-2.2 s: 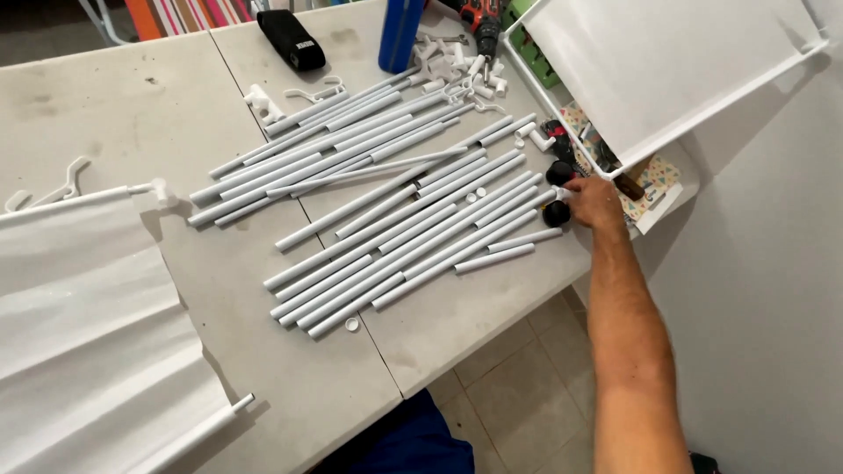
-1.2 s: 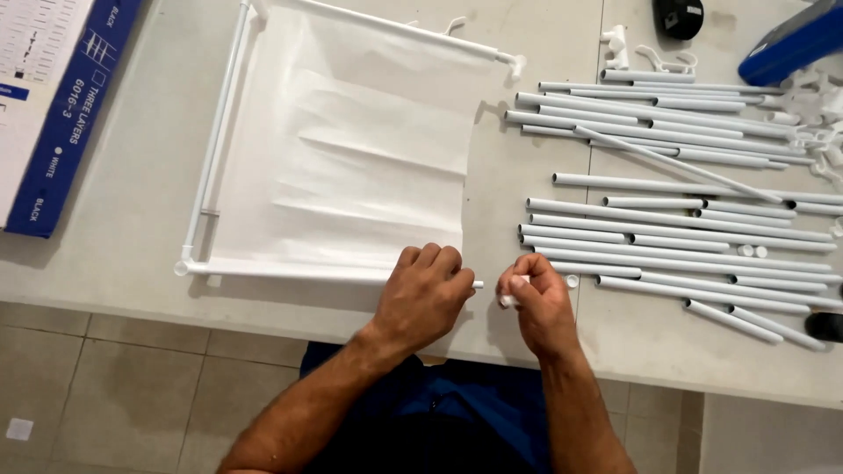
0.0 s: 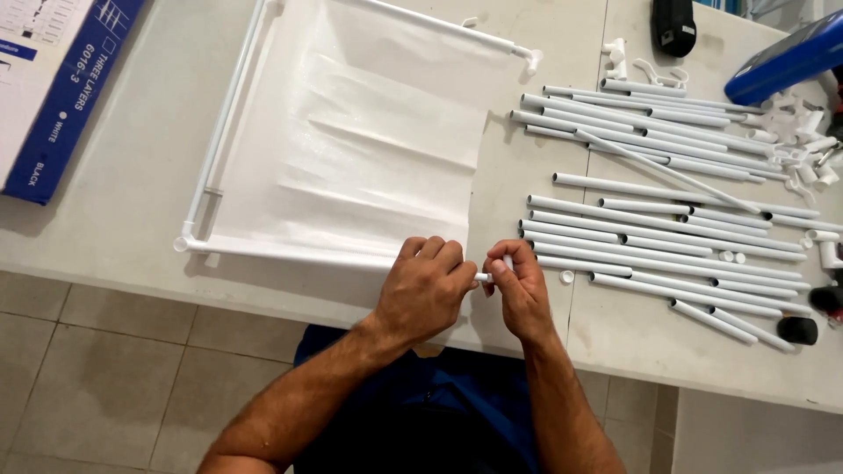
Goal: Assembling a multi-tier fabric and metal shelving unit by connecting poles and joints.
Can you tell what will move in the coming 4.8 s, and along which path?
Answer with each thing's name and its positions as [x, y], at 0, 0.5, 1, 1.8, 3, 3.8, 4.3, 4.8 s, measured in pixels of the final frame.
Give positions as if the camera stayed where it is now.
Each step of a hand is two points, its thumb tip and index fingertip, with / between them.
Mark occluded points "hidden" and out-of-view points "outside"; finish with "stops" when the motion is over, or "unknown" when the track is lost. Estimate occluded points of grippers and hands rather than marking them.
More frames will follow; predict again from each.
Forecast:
white fabric shelf panel with pole frame: [356, 142] [356, 142] [369, 148] [375, 131] [348, 132] [396, 189] [394, 186] [425, 263]
white plastic corner connector: [499, 270] [497, 281] [506, 282] [516, 281] [518, 93] [533, 107] [527, 104] [594, 163]
thin white metal pole: [669, 171] [669, 171] [669, 171] [669, 171] [668, 165] [679, 168] [708, 158] [666, 188]
left hand: [478, 274]/[460, 282] [475, 275]/[459, 283] [492, 286]/[476, 276] [233, 228]/[216, 249] [391, 317]/[379, 307] [325, 216]/[320, 188] [277, 134]/[267, 125] [289, 283]/[292, 262]
right hand: [497, 261]/[490, 256] [479, 289]/[488, 253] [485, 287]/[491, 244] [502, 283]/[526, 268] [637, 162]/[642, 146] [648, 174]/[649, 172] [680, 140]/[682, 144] [607, 195]/[603, 179]

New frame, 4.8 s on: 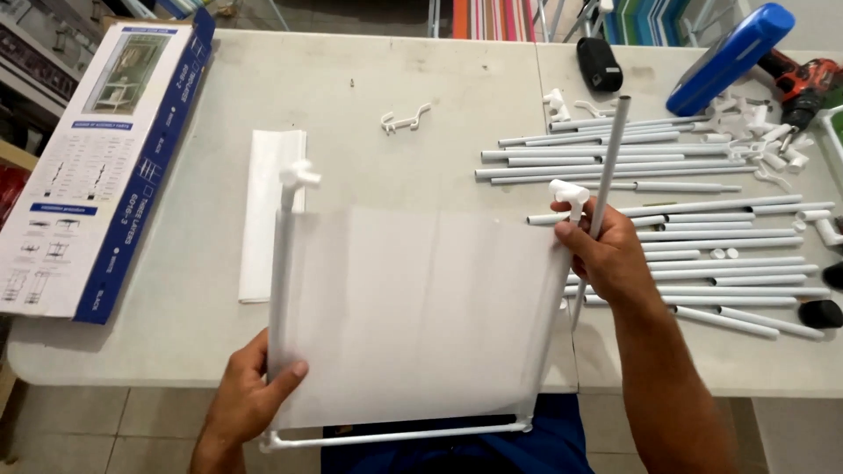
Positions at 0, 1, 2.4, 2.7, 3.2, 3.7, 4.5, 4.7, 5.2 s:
white fabric shelf panel with pole frame: [415, 316] [465, 364] [422, 374] [423, 374] [426, 357] [421, 363] [451, 377] [449, 378] [438, 384]
white plastic corner connector: [569, 195] hidden [673, 201] [643, 201] [579, 221] [569, 252] [592, 283] stops
thin white metal pole: [599, 211] [608, 272] [485, 284] [484, 289] [485, 291] [472, 300] [472, 257] [471, 260] [459, 260]
left hand: [299, 356]/[301, 337] [391, 258]/[371, 254] [351, 283]/[326, 296] [359, 277]/[348, 280] [331, 269]/[326, 261] [577, 357]/[558, 317] [543, 282]/[519, 276] stops
right hand: [556, 226]/[552, 213] [590, 272]/[585, 259] [472, 290]/[476, 277] [459, 303]/[459, 271] [570, 256]/[548, 215] [559, 266]/[555, 254] [652, 280]/[617, 289] [655, 279]/[622, 286] [660, 276]/[616, 290]

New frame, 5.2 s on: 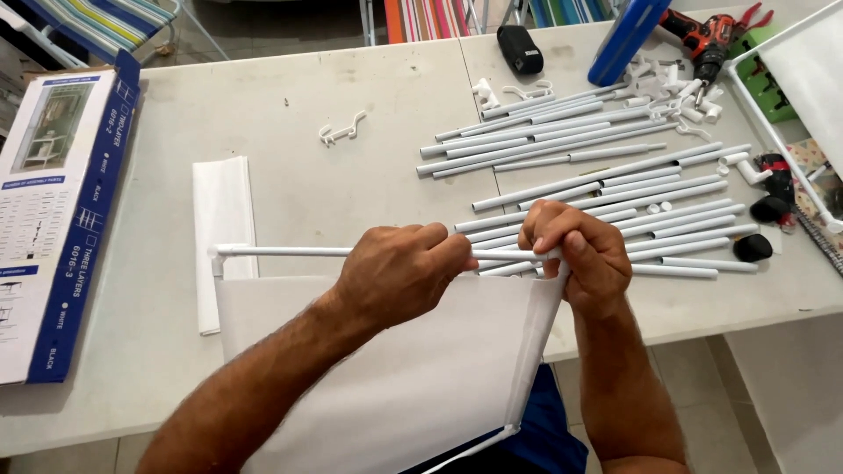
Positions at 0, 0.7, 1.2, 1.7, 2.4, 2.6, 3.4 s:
white fabric shelf panel with pole frame: [395, 375] [383, 375] [357, 397] [344, 369] [346, 375] [348, 381] [377, 365]
white plastic corner connector: [555, 253] [542, 250] [521, 267] [527, 259] [563, 252] [558, 250] [542, 236]
thin white metal pole: [389, 253] [368, 263] [340, 287] [378, 258] [357, 298] [347, 307] [351, 299]
left hand: [469, 259]/[456, 259] [458, 263]/[446, 264] [435, 275]/[429, 281] [282, 260]/[256, 229] [174, 323]/[173, 355] [164, 332]/[172, 360] [172, 323]/[184, 357]
right hand: [570, 235]/[538, 256] [561, 235]/[535, 233] [529, 246]/[511, 251] [530, 247]/[517, 251] [584, 253]/[550, 247] [577, 246]/[547, 246] [561, 222]/[534, 243]

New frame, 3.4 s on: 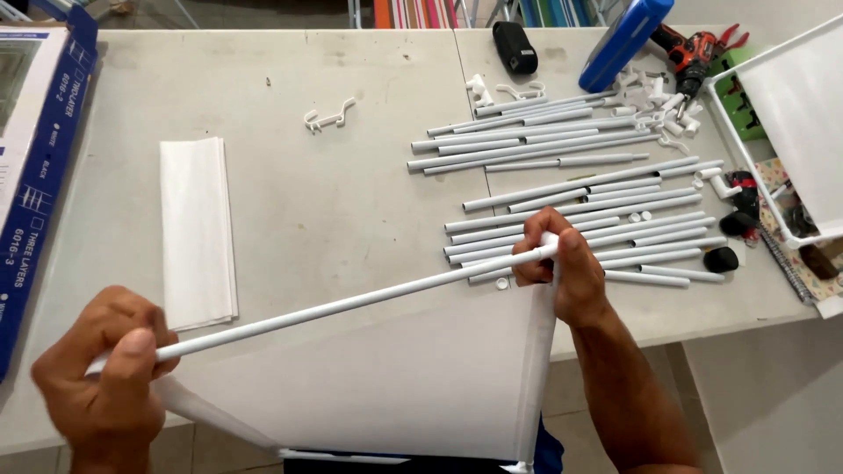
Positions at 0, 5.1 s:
white fabric shelf panel with pole frame: [375, 375] outside
left hand: [145, 326]/[157, 362] [356, 369]/[357, 367]
right hand: [569, 234]/[535, 252] [586, 283]/[586, 285]

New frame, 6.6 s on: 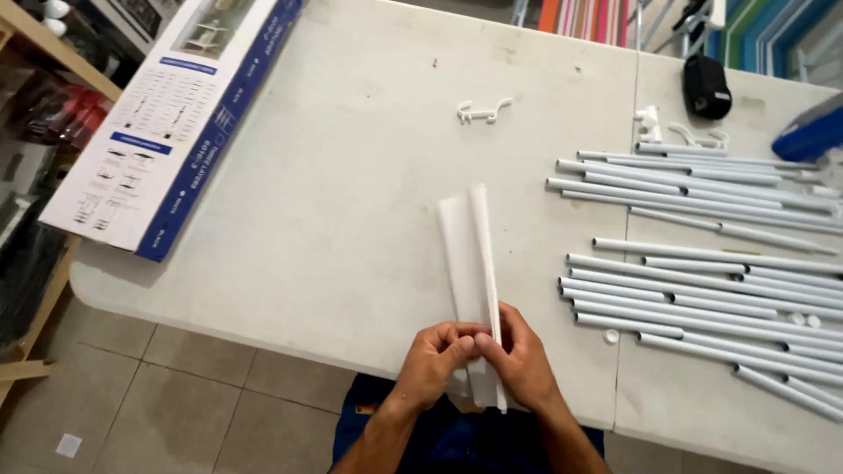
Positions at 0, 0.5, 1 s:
folded white fabric sheet: [474, 292] [481, 308] [489, 321]
left hand: [473, 339]/[454, 358] [479, 334]/[478, 339] [481, 340]/[476, 350]
right hand: [478, 336]/[483, 305] [480, 355]/[479, 340] [496, 343]/[492, 337]

